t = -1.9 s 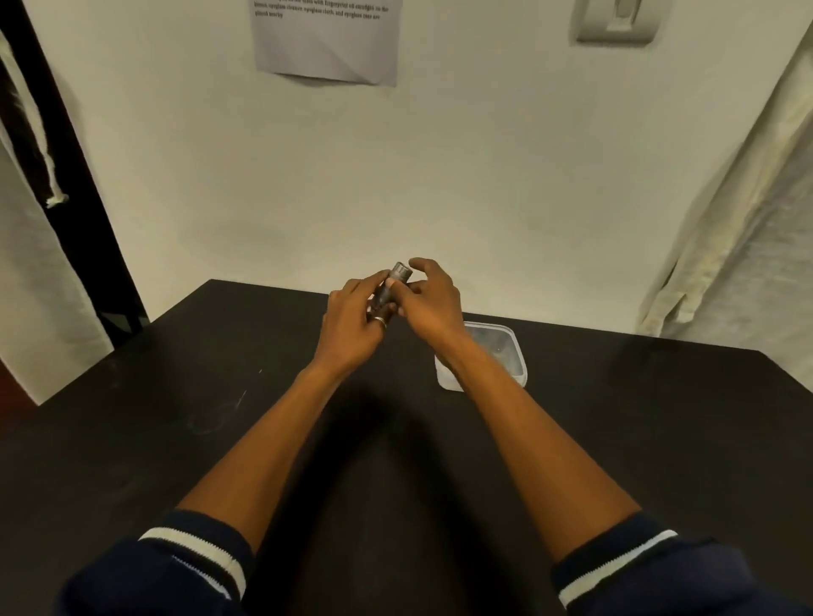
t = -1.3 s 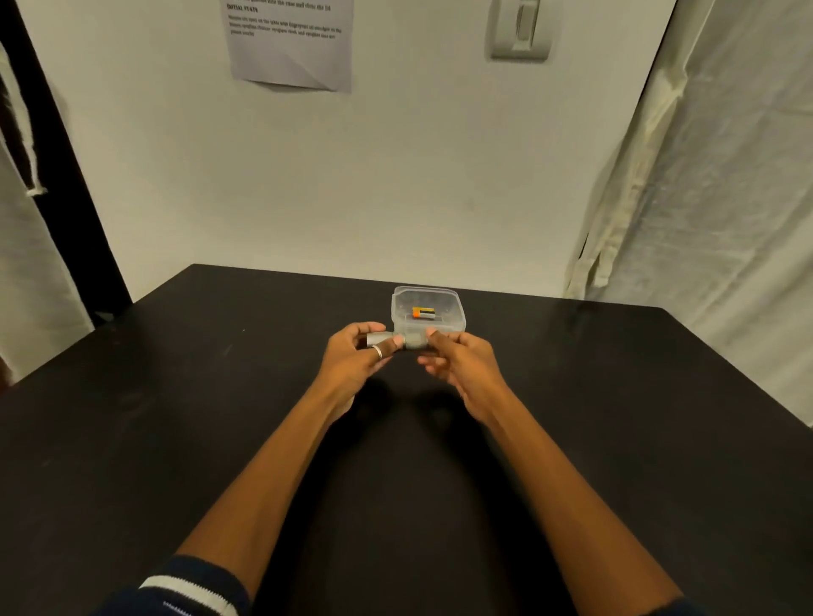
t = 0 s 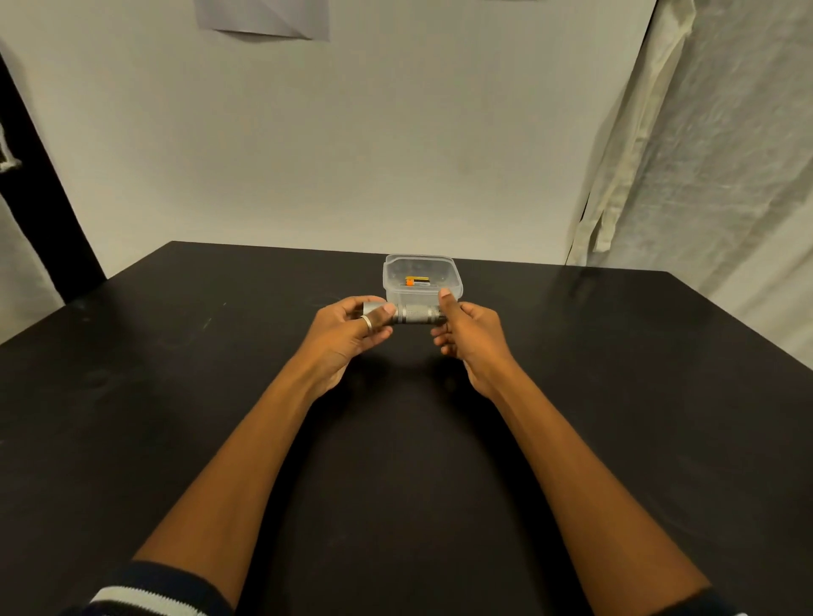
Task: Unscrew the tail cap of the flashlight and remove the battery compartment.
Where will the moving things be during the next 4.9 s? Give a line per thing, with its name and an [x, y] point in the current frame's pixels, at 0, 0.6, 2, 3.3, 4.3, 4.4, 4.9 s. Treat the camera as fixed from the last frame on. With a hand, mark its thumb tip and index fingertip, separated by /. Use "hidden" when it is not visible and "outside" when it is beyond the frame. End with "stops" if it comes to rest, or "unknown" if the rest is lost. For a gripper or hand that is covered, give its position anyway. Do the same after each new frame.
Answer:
right hand: [442, 290]/[430, 312] [442, 292]/[431, 310] [436, 311]/[432, 303] [438, 301]/[429, 318] [437, 299]/[429, 319] [436, 304]/[429, 315] [435, 310]/[428, 312]

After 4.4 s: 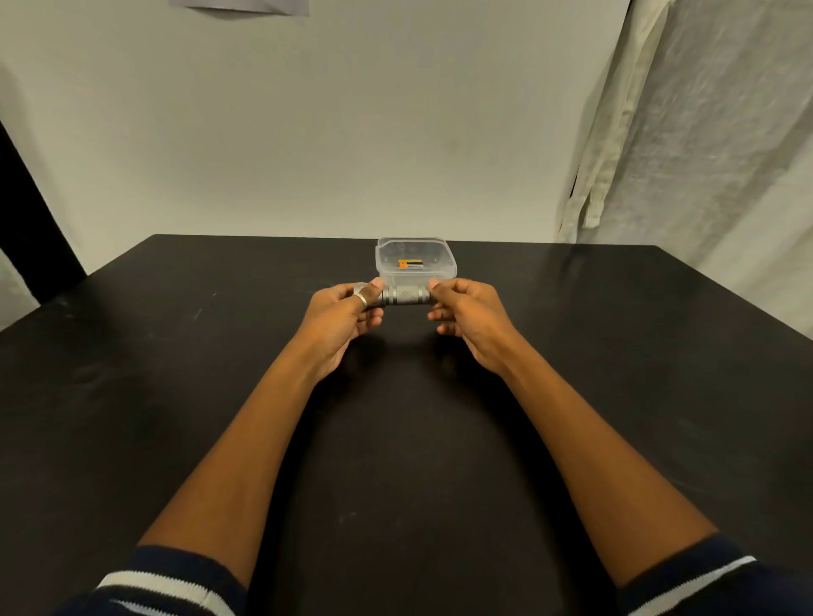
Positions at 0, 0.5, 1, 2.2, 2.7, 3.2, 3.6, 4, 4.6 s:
grey metal flashlight body: [394, 295] [392, 295] [392, 295] [392, 293] [389, 290] [388, 289] [388, 288] [386, 285] [382, 266]
flashlight tail cap: [433, 295] [431, 295] [432, 294] [433, 293] [439, 290] [450, 309] [450, 312] stops
left hand: [380, 281]/[383, 291] [380, 282]/[382, 291] [379, 281]/[381, 291] [377, 282]/[381, 290] [374, 280]/[378, 288] [372, 279]/[375, 286] [371, 278]/[375, 286] [371, 275]/[373, 280] [372, 253]/[358, 242]
right hand: [431, 284]/[425, 295] [431, 289]/[424, 292] [433, 294]/[426, 288] [432, 295]/[429, 282] [438, 285]/[436, 282] [446, 316]/[447, 303] [440, 318]/[452, 296] [456, 265]/[448, 267] [410, 298]/[402, 288]

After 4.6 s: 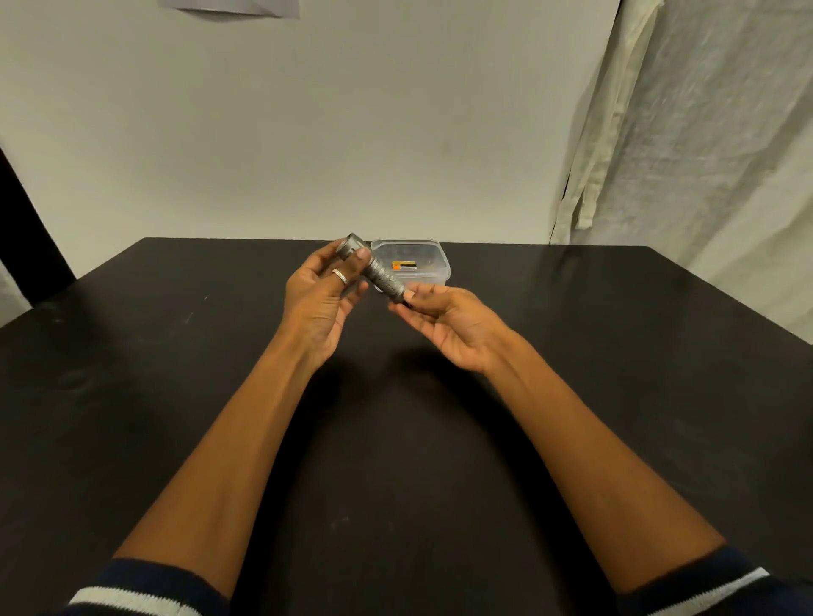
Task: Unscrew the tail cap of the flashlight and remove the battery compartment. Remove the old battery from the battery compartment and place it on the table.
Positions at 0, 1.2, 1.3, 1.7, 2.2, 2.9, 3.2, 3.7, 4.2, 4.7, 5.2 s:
grey metal flashlight body: [375, 268] [379, 276] [369, 278] [360, 287] [358, 278] stops
black battery holder: hidden [439, 251] [441, 258] [441, 266] [435, 273] [421, 293] [417, 290] [421, 296] [421, 304] [413, 298] [414, 300]
orange-tipped battery: hidden hidden hidden hidden [434, 278] [420, 298] [418, 292] [424, 298] [427, 302] [455, 294] [480, 288]
left hand: [365, 254]/[350, 244] [390, 301]/[375, 274] [385, 299]/[366, 277] [378, 304]/[353, 283] [383, 253]/[366, 262] [411, 293]/[424, 294] [410, 292]/[418, 294] [414, 300]/[420, 302] [414, 303]/[423, 306] [411, 296]/[421, 303] [408, 299]/[412, 295]
right hand: [403, 300]/[396, 290] [451, 242]/[455, 233] [453, 250]/[457, 242] [452, 257]/[456, 251] [444, 260]/[451, 255] [427, 271]/[429, 276] [421, 302]/[423, 269] [418, 310]/[427, 268] [420, 314]/[430, 267] [417, 299]/[420, 283] [485, 265]/[477, 275]

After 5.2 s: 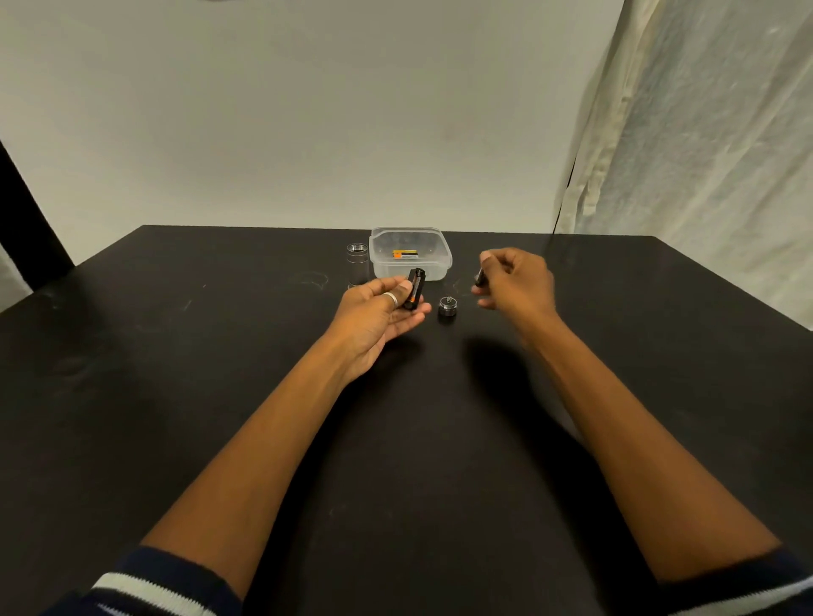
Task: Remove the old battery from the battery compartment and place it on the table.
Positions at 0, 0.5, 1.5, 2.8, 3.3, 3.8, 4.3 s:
orange-tipped battery: [481, 276] [474, 288] [459, 313] stops
orange-tipped battery: hidden hidden hidden [419, 289] [411, 289] [408, 294] [447, 241]
left hand: [409, 287]/[412, 283] [407, 288]/[413, 281] [405, 286]/[419, 280] [410, 287]/[426, 297] [405, 284]/[421, 294] stops
right hand: [487, 253]/[479, 263] [462, 291]/[464, 299] [433, 274]/[428, 262] [413, 304]/[424, 254] [412, 299]/[413, 280] [416, 296]/[407, 281] [445, 246]/[441, 239]

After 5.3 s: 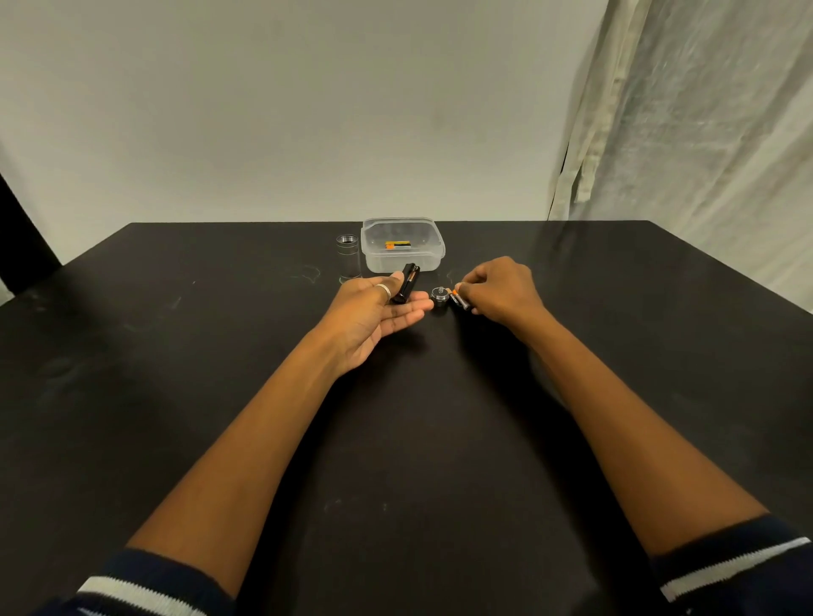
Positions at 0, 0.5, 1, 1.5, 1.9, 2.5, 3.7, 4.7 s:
orange-tipped battery: hidden hidden hidden hidden [410, 271] [413, 274] [477, 290] [466, 300]
right hand: [464, 286]/[463, 299] [464, 276]/[464, 296] [421, 271]/[412, 262] [422, 257]/[423, 260] [401, 297]/[416, 261] [403, 299]/[419, 261] [475, 280]/[476, 277] [460, 320]/[460, 288]

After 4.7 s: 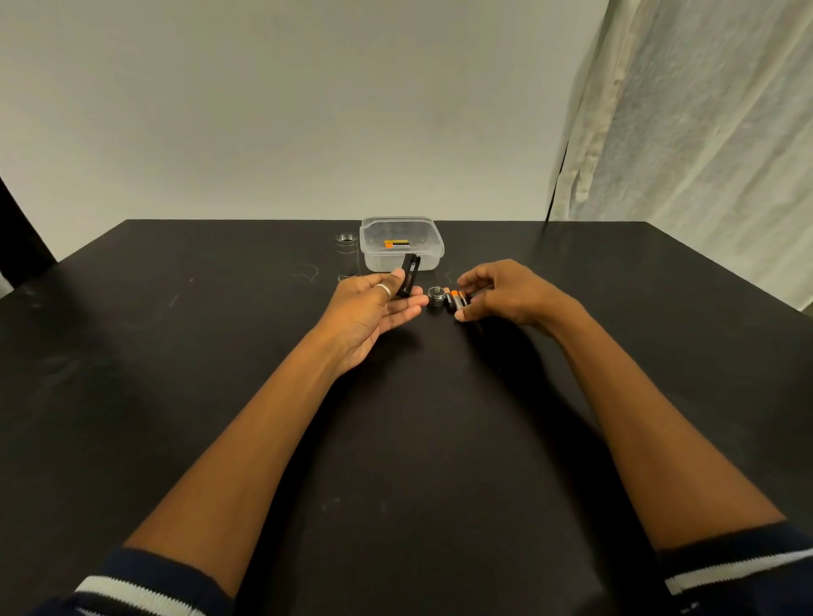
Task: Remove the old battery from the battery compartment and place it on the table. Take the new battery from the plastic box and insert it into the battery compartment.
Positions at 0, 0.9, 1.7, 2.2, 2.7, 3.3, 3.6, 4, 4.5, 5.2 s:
black battery holder: [408, 274] [408, 275] [396, 269] [395, 270] [397, 270] [393, 262] [397, 263] [396, 264] [396, 266] [410, 270]
orange-tipped battery: [398, 245] [398, 245] [398, 245] [392, 248] [394, 247] [412, 230] [400, 252] [399, 262] [398, 263] [405, 259]
left hand: [401, 273]/[411, 280] [399, 274]/[411, 282] [385, 273]/[398, 269] [384, 268]/[394, 269] [386, 269]/[396, 269] [383, 267]/[397, 263] [387, 264]/[404, 266] [391, 265]/[406, 267] [392, 266]/[406, 267] [405, 265]/[414, 267]
right hand: [459, 319]/[459, 288] [455, 283]/[467, 276] [423, 222]/[412, 222] [398, 239]/[394, 241] [396, 242]/[396, 237] [426, 217]/[427, 213] [410, 238]/[414, 238] [407, 255]/[409, 248] [404, 263]/[405, 246] [408, 246]/[411, 246]

